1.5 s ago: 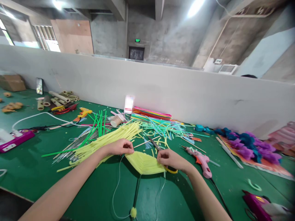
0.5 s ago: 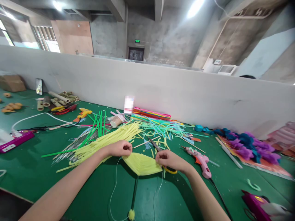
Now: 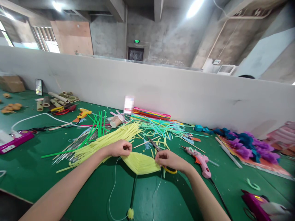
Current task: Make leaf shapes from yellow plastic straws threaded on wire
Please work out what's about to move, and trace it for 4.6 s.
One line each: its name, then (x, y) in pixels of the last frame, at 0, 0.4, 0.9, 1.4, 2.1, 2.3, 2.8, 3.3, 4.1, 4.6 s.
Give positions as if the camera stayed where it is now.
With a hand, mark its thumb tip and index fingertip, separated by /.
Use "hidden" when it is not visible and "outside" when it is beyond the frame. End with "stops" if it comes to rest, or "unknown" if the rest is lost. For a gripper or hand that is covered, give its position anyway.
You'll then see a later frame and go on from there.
left hand: (129, 155)/(128, 155) (131, 154)/(129, 155) (137, 154)/(133, 156) (137, 154)/(132, 156) (137, 154)/(131, 156) (137, 154)/(131, 156) (136, 154)/(131, 156) stops

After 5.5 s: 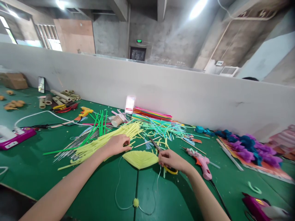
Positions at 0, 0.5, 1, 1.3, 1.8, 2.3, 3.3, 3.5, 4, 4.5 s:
yellow woven leaf on wire stem: (140, 160) (138, 161) (137, 161) (133, 162) (131, 162) (138, 164) (144, 166) (144, 165) (142, 163) (142, 163)
yellow pipe-cleaner straw: hidden hidden (131, 167) (150, 158) (179, 150) (171, 157) (152, 175) (153, 175) (149, 173) (148, 174)
left hand: (131, 148)/(127, 146) (129, 134)/(126, 138) (125, 129)/(123, 131) (126, 132)/(126, 133) (133, 149)/(128, 151) (133, 152)/(130, 154) (131, 177)/(133, 177) (131, 177)/(133, 175) (129, 165)/(131, 167) (132, 159)/(133, 161)
right hand: (159, 160)/(161, 165) (153, 156)/(157, 164) (153, 153)/(153, 151) (148, 154)/(150, 137) (168, 143)/(161, 144) (177, 146)/(171, 157) (159, 154)/(162, 167) (157, 155)/(161, 166) (154, 157)/(161, 169) (151, 158)/(158, 169)

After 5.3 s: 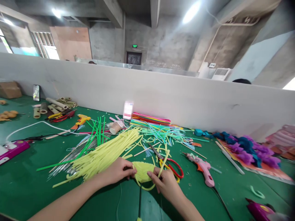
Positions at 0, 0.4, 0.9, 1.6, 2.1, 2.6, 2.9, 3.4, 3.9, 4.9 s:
yellow pipe-cleaner straw: (149, 188) (144, 185) (141, 185) (139, 184) (137, 189) (139, 187) (138, 187) (136, 191) stops
left hand: (138, 171)/(135, 177) (133, 159)/(131, 167) (135, 163)/(134, 167) (140, 174)/(138, 176) (138, 178)/(138, 176) (138, 175)/(137, 177) (140, 176)/(138, 178) (141, 182)/(140, 181) (142, 183)/(140, 176) (141, 181)/(139, 179)
right hand: (149, 172)/(156, 183) (145, 176)/(150, 182) (145, 178)/(149, 182) (147, 176)/(145, 182) (145, 179)/(145, 187) (146, 177)/(144, 185) (144, 179)/(144, 186) (142, 180)/(143, 187) (142, 181)/(140, 184) (148, 174)/(146, 175)

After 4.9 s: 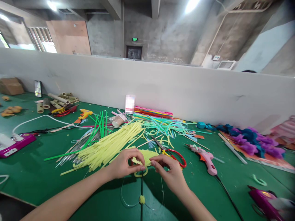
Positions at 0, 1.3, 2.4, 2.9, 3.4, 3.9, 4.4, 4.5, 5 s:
yellow pipe-cleaner straw: (141, 176) (145, 168) (145, 166) stops
left hand: (146, 168)/(144, 166) (139, 156)/(139, 156) (146, 172)/(146, 165) (144, 181)/(150, 153) (146, 174)/(147, 168) (146, 172)/(146, 168) (146, 167)/(144, 166) stops
right hand: (152, 162)/(150, 163) (164, 153)/(163, 156) (159, 155)/(157, 156) (159, 156)/(157, 157) (158, 156)/(157, 157) (163, 153)/(162, 155) (161, 155)/(160, 155) (158, 158)/(157, 156) (150, 161)/(149, 163)

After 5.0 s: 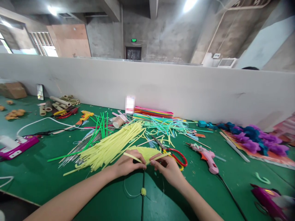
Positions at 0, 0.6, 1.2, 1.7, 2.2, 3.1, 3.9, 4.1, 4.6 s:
yellow woven leaf on wire stem: (146, 155) (147, 155) (146, 154) (146, 152) (146, 151) (145, 148) (146, 145) (146, 144) (151, 140)
yellow pipe-cleaner straw: (146, 164) (147, 166) (146, 164) (144, 160) (143, 160) (142, 157) (145, 153) (144, 152) (150, 148)
left hand: (148, 168)/(146, 166) (149, 173)/(147, 169) (147, 168)/(144, 167) (144, 162)/(140, 162) (143, 160)/(141, 157) (141, 157)/(138, 153) (138, 152)/(136, 149) (138, 150)/(135, 148) (134, 143)/(130, 141)
right hand: (151, 161)/(150, 163) (152, 159)/(151, 160) (154, 157)/(153, 158) (157, 155)/(156, 154) (158, 154)/(157, 153) (158, 153)/(157, 153) (161, 151)/(160, 152) (161, 151)/(160, 152) (165, 148)/(164, 149)

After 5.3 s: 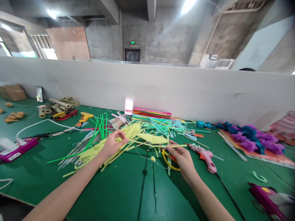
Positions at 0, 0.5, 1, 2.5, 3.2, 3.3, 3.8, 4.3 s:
yellow woven leaf on wire stem: (153, 140) (154, 140) (154, 139) (154, 134) (155, 133) (155, 132) (155, 142) (139, 156)
yellow pipe-cleaner straw: (153, 146) (154, 145) (154, 145) (155, 143) (156, 143) (156, 142) (158, 154) (148, 171)
left hand: (128, 139)/(124, 138) (128, 138)/(123, 137) (128, 138)/(123, 137) (127, 137)/(122, 135) (127, 138)/(121, 136) (127, 138)/(122, 137) (125, 134)/(123, 133) (139, 156)/(141, 148)
right hand: (168, 146)/(167, 146) (169, 145)/(167, 145) (170, 145)/(168, 144) (172, 144)/(170, 143) (172, 144)/(170, 143) (172, 144)/(170, 144) (171, 145)/(168, 143) (160, 151)/(156, 151)

